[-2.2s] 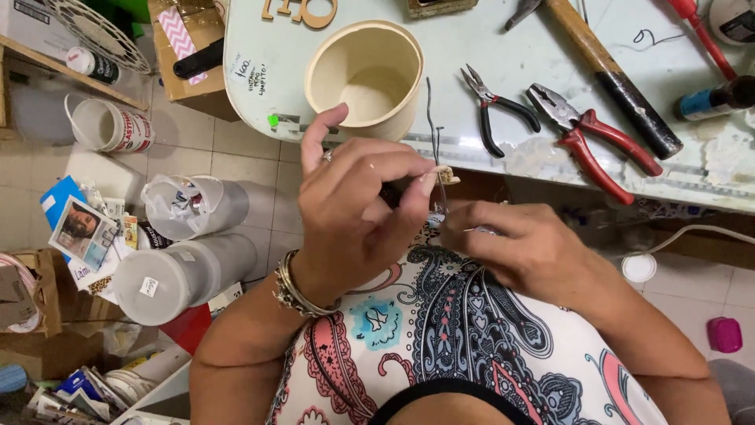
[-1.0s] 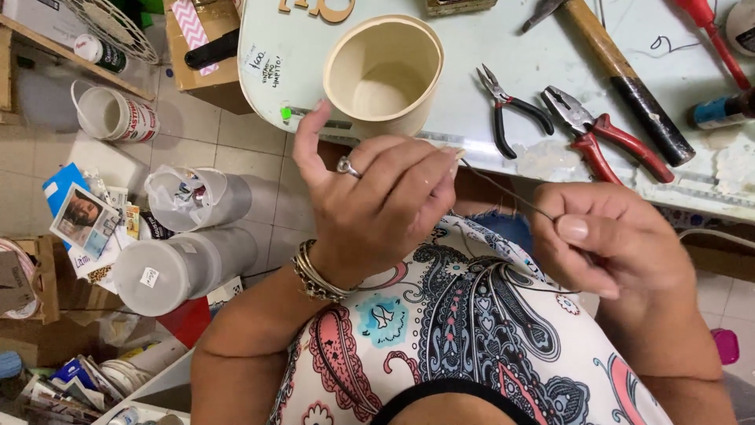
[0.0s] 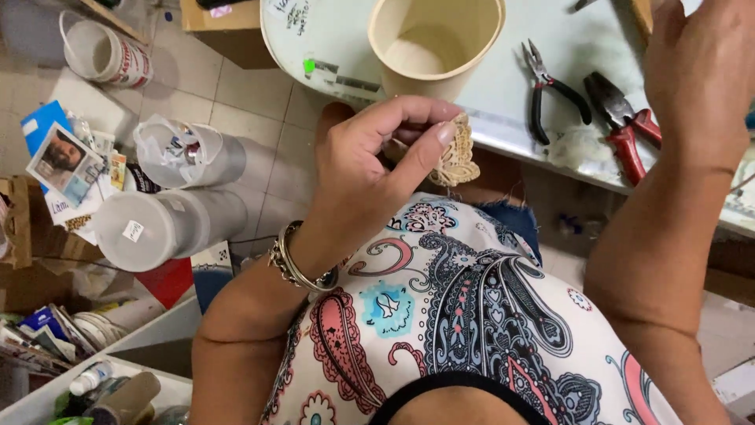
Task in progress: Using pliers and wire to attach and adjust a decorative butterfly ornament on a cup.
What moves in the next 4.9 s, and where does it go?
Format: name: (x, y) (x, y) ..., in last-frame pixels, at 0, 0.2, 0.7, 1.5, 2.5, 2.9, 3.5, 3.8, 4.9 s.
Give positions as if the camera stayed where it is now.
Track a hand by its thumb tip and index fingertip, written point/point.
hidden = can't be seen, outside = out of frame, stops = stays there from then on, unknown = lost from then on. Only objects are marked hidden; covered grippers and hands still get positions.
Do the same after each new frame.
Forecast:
thin dark wire: (683, 76) (704, 52) stops
beige butterfly ornament: (451, 153) (464, 163) (466, 178) (439, 161) (466, 137) (462, 102) (437, 88) (435, 77) (450, 67)
cream ribbed tin cup: (433, 41) (433, 41) (433, 41) (433, 41) (433, 41) (433, 41) (434, 52) (442, 60) (436, 53)
left hand: (447, 133)/(459, 120) (465, 140)/(466, 116) (446, 179)/(435, 144) (414, 164)/(409, 134) (441, 137)/(434, 126) (452, 118)/(410, 96) (439, 106)/(384, 22) (447, 98)/(420, 31) (456, 89)/(417, 15)
right hand: (678, 6)/(694, 9) (573, 81)/(561, 86) (507, 151)/(498, 155) (469, 128)/(465, 134) (502, 117)/(501, 112) (497, 81)/(493, 78) (486, 63)/(490, 66) (510, 47)/(505, 53) (460, 103)/(521, 17)

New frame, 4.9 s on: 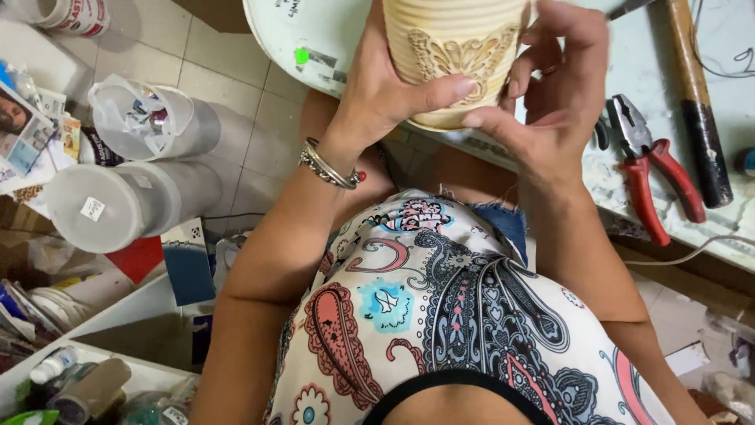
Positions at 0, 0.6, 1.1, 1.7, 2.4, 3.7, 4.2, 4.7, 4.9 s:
beige butterfly ornament: (462, 64) (463, 74) (468, 70) (472, 72) (476, 90) (446, 109) (440, 103) (430, 101) (446, 114)
cream ribbed tin cup: (455, 53) (459, 63) (457, 65) (455, 65) (462, 55) (449, 34) (429, 33) (440, 25) (455, 55)
left hand: (466, 87)/outside (469, 101)/(432, 2) (471, 95)/(428, 12) (465, 108)/(430, 7) (474, 121)/(419, 8) (438, 119)/(428, 36) (430, 112)/(399, 29) (434, 118)/(403, 30) (450, 132)/(412, 27)
right hand: (472, 106)/(547, 20) (525, 37)/(528, 49) (500, 92)/(550, 46) (471, 112)/(530, 33) (478, 123)/(538, 46) (543, 192)/(582, 152) unknown

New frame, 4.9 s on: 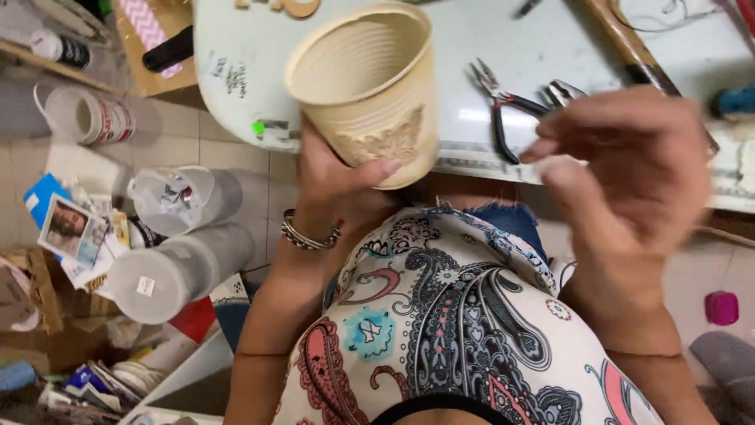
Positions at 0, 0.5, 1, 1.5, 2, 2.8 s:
beige butterfly ornament: (387, 144) (395, 171) (421, 172) (406, 193) (406, 202) (410, 201)
cream ribbed tin cup: (368, 97) (381, 140) (396, 140) (402, 162) (407, 167) (413, 167)
left hand: (391, 161)/(337, 78) (394, 200)/(362, 101) (414, 206)/(347, 114) (404, 222)/(396, 121) (414, 228)/(389, 132) (416, 227)/(396, 135)
right hand: (574, 185)/(579, 120) (437, 182)/(456, 122) (468, 130)/(474, 127) (462, 158)/(470, 151) (461, 174)/(466, 164) (484, 165)/(477, 155)

